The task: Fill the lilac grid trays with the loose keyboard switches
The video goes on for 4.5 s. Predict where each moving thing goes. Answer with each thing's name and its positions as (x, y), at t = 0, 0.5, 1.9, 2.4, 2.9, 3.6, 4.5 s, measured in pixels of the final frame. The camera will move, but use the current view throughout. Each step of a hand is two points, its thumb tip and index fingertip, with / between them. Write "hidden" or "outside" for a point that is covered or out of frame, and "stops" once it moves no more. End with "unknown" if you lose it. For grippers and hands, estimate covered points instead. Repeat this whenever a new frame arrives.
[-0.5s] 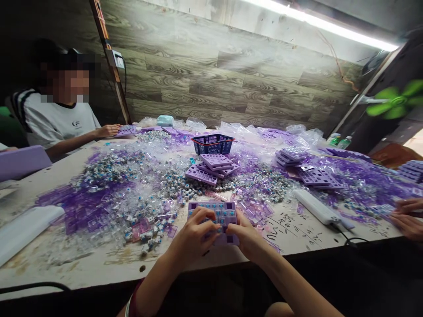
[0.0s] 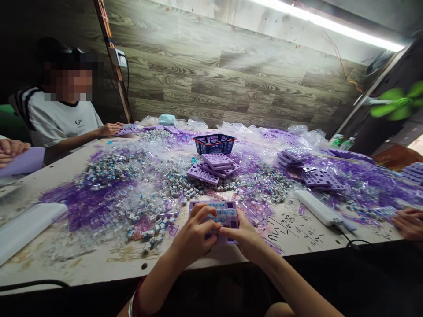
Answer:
lilac grid tray filled with switches: (214, 219) (217, 220) (217, 221) (212, 227) (210, 233) (207, 234) (205, 236)
left hand: (216, 228)/(219, 230) (218, 221)/(209, 201) (226, 203)/(214, 204) (212, 239)/(212, 219) (202, 241)/(210, 227) (205, 238)/(208, 223) (204, 242)/(207, 226)
right hand: (218, 229)/(221, 209) (216, 226)/(221, 206) (213, 231)/(220, 210) (214, 236)/(222, 208) (220, 239)/(211, 235) (217, 227)/(210, 225) (211, 229)/(207, 232)

